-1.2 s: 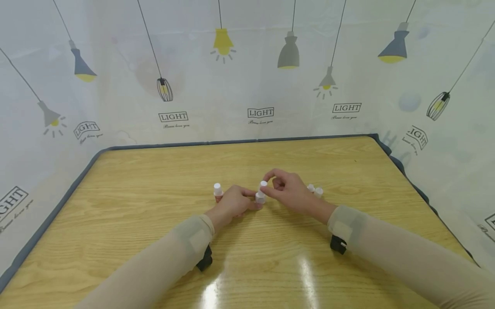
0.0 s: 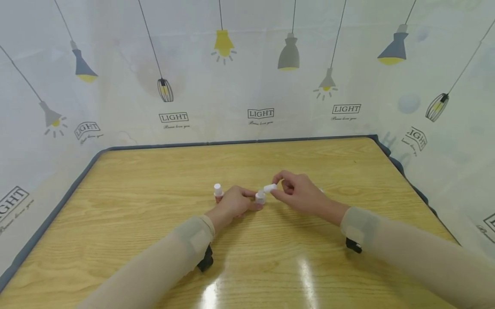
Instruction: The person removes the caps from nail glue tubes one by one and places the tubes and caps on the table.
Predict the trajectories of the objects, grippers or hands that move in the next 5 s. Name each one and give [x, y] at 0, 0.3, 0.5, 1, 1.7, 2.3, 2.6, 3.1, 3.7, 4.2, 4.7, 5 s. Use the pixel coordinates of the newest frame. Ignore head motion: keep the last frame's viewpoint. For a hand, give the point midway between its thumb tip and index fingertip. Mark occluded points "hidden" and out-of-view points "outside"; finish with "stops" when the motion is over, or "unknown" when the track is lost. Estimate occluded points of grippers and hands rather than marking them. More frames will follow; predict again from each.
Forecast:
white brush cap: [270, 188] [276, 194] [275, 196] [270, 199] stops
right hand: [271, 188] [277, 195] [276, 198] [271, 200] stops

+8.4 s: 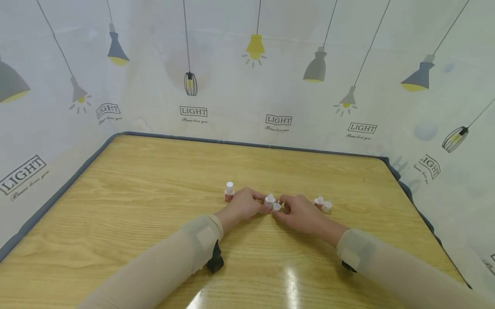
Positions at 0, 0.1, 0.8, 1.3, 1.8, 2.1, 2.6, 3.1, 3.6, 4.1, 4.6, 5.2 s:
left hand: [270, 202] [270, 202] [270, 202] [271, 202] [271, 202] [270, 203] [269, 202] [264, 186] [239, 173] [229, 182] [232, 195] [233, 197]
right hand: [275, 209] [275, 209] [275, 209] [275, 208] [277, 206] [277, 205] [275, 193] [273, 175] [259, 169] [236, 172] [226, 182] [227, 184]

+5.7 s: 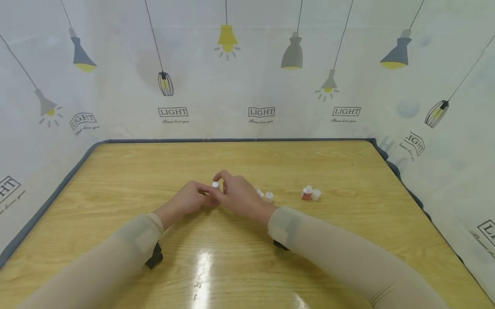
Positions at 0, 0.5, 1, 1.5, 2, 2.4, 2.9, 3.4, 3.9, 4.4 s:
pink-labelled nail glue bottle: [216, 198] [216, 198] [214, 199] [213, 198] [211, 199] [208, 200] stops
white glue cap: [216, 185] [215, 185] [214, 186] [213, 187] [211, 187] [208, 189] stops
left hand: [223, 195] [222, 196] [220, 196] [219, 197] [217, 197] [214, 199] stops

